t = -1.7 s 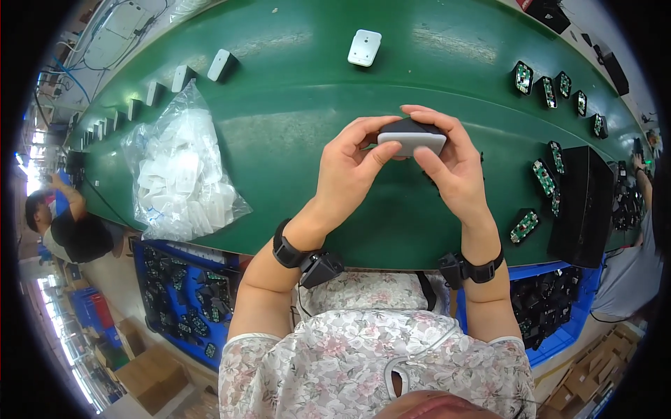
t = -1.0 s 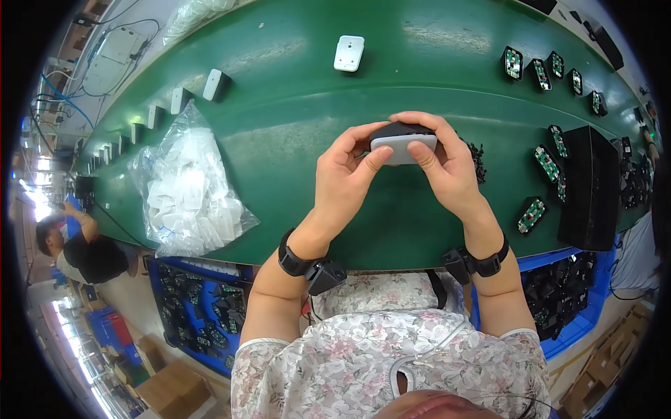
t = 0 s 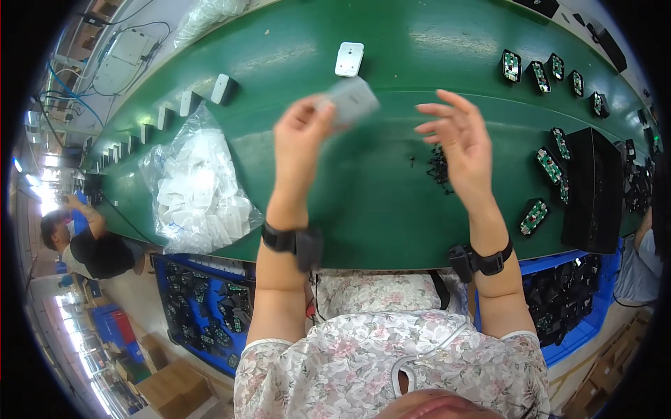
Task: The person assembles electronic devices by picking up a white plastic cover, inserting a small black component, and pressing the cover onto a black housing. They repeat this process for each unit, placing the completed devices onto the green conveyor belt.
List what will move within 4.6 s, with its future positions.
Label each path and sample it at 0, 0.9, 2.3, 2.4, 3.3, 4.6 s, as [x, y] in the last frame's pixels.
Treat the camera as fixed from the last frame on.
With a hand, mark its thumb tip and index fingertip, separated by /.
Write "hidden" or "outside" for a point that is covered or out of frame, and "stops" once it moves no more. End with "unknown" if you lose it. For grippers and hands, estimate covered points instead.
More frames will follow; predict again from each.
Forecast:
black device with white cover: [349, 103] [251, 78] stops
white plastic cover: hidden hidden [290, 132] [318, 132] [396, 128] [409, 143]
left hand: [329, 102]/[329, 96] [269, 79]/[255, 83] [257, 137]/[262, 133] [292, 135]/[294, 128] [389, 146]/[396, 138] [398, 150]/[395, 139]
right hand: [445, 118]/[439, 92] [418, 165]/[413, 156] [420, 131]/[418, 131] [419, 131]/[417, 131] [409, 141]/[408, 139] [414, 143]/[423, 136]

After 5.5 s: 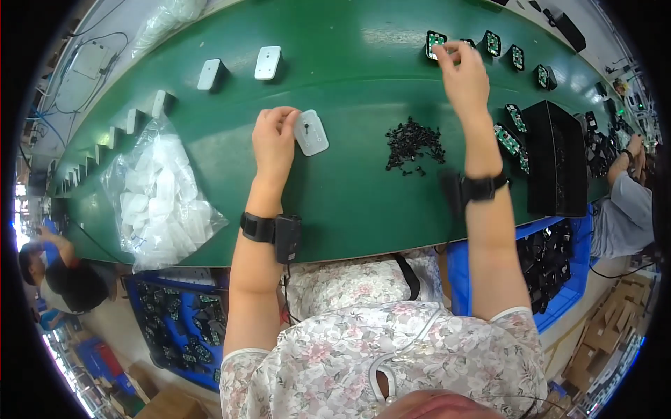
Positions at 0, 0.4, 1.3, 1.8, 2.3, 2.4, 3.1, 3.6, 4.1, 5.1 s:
black device with white cover: [212, 74] [212, 74] [212, 74] [212, 74] [212, 74] [212, 74] [212, 74] [201, 86] [336, 138] [337, 139]
white plastic cover: [310, 132] [324, 120] [323, 138] hidden hidden hidden [325, 56] [314, 57] stops
black housing with circuit board: [435, 46] [425, 43] [315, 132] [309, 134] [297, 144] [308, 129] hidden hidden hidden hidden
left hand: [295, 112]/[291, 111] [335, 138]/[313, 108] [300, 131]/[314, 109] [297, 145]/[313, 122] [333, 134]/[327, 125] [343, 119]/[337, 112] [328, 51]/[299, 46] [210, 94]/[192, 94] [331, 157]/[320, 117] [321, 144]/[318, 122]
right hand: [432, 49]/[446, 45] [410, 39]/[428, 30] [343, 125]/[329, 108] [344, 132]/[326, 119] [346, 108]/[329, 102] [360, 88]/[349, 83] [446, 154]/[437, 145] [428, 180]/[420, 171] [336, 136]/[333, 114] [345, 140]/[337, 106]

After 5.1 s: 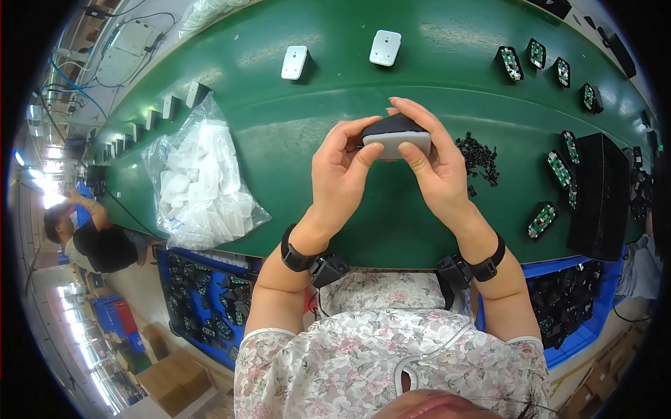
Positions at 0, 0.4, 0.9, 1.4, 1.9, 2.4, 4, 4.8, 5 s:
black device with white cover: [396, 139] [399, 145] [401, 149] [242, 71] [246, 73] [231, 80] stops
white plastic cover: hidden hidden hidden hidden hidden hidden [399, 106] [409, 122] [411, 124]
left hand: [380, 143]/[378, 119] [388, 152]/[380, 127] [391, 151]/[384, 137] [241, 72]/[243, 79] [244, 75]/[244, 91] [165, 104]/[167, 113] [406, 132]/[408, 119] [406, 141]/[400, 114] [407, 144]/[403, 120]
right hand: [407, 143]/[400, 105] [407, 146]/[400, 124] [404, 146]/[404, 118] [423, 127]/[422, 102] [442, 118]/[437, 109] [470, 156]/[477, 140] [429, 132]/[421, 127] [426, 135]/[427, 132] [425, 138]/[428, 135]

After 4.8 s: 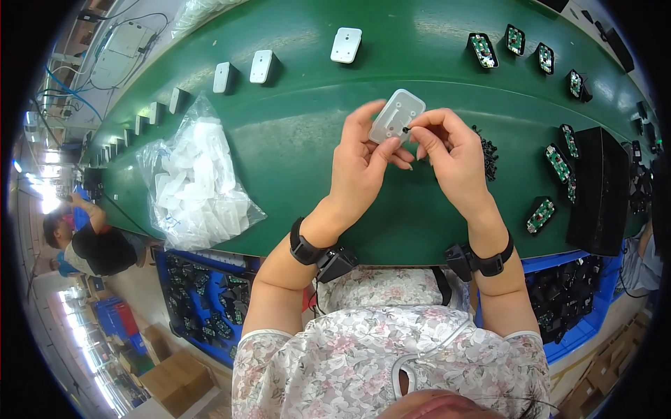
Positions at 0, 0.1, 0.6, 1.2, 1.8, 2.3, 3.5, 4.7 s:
white plastic cover: [397, 116] [400, 119] [406, 122] [407, 129] [361, 116] [362, 122] hidden [394, 49]
black housing with circuit board: [481, 50] [481, 50] [481, 50] [481, 50] [481, 50] [456, 59] [372, 118] hidden
small black component: [406, 130] [398, 131] [400, 135] [376, 122] [356, 112] hidden hidden hidden
left hand: [394, 136]/[387, 108] [396, 139]/[391, 114] [399, 141]/[400, 125] [397, 136]/[398, 131] [342, 103]/[345, 102] [374, 135]/[351, 103] [355, 129]/[375, 104] [386, 46]/[389, 57]
right hand: [414, 130]/[415, 126] [414, 132]/[417, 129] [415, 135]/[420, 133] [413, 135]/[424, 117] [432, 83]/[445, 68] [454, 49]/[465, 35] [404, 121]/[389, 99] [431, 170]/[436, 145]

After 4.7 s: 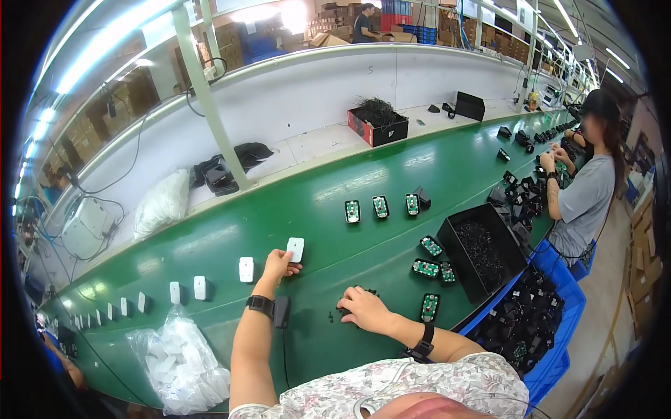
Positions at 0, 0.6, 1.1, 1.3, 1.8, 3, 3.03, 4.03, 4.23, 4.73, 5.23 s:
white plastic cover: [295, 249] [283, 259] stops
white plastic cover: hidden hidden hidden hidden [174, 358] [257, 351] [264, 344] [305, 338] [303, 332] [307, 332] [309, 336]
small black component: hidden hidden hidden hidden hidden [312, 314] [312, 314] [310, 336] stops
left hand: [289, 249]/[293, 256] [281, 271]/[268, 267] [308, 332]/[297, 326] [281, 343]/[271, 338] [174, 365]/[170, 358] [246, 345]/[240, 334] [262, 345]/[257, 332] [310, 339]/[309, 339] [308, 339]/[305, 329] [311, 340]/[304, 332] [308, 340]/[303, 335]
right hand: [345, 321]/[340, 305] [344, 312]/[346, 307] [355, 313]/[356, 308] [363, 299]/[359, 293] [365, 284]/[357, 281] [324, 305]/[323, 306] [318, 309]/[317, 309] [318, 332]/[315, 329] [320, 334]/[321, 330] [320, 335]/[324, 333] [321, 334]/[322, 322]

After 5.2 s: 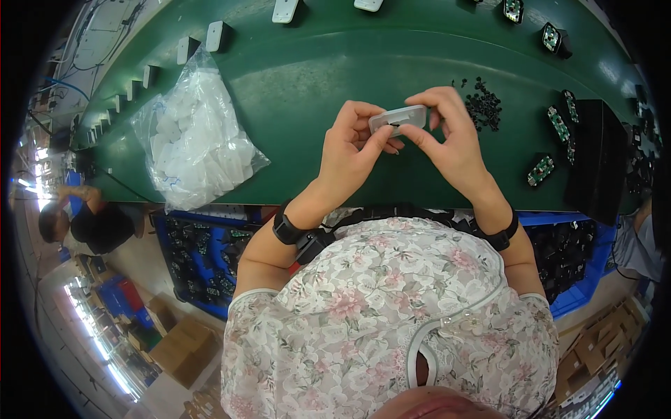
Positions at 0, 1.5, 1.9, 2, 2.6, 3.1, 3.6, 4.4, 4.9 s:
white plastic cover: [398, 120] [406, 79] hidden hidden hidden [425, 4] outside stops
black housing with circuit board: hidden [470, 39] [405, 77] [405, 76] [417, 64] hidden hidden hidden hidden
white plastic cover: hidden hidden hidden hidden hidden hidden hidden [171, 119] [172, 136]
small black component: [395, 126] [413, 79] hidden hidden hidden hidden hidden hidden hidden
left hand: [386, 124]/[381, 114] [392, 95]/[393, 63] [370, 92]/[394, 63] [367, 92]/[396, 67] [397, 85]/[401, 58] outside/[417, 6] [406, 71]/[386, 48] [183, 128]/[170, 117] [181, 130]/[175, 121]
right hand: [409, 123]/[419, 106] [476, 52]/[475, 27] [427, 88]/[413, 61] [424, 88]/[410, 62] [423, 69]/[409, 51] [529, 97]/[529, 85] [480, 84]/[487, 80] [493, 86]/[495, 82] [493, 85]/[486, 77]

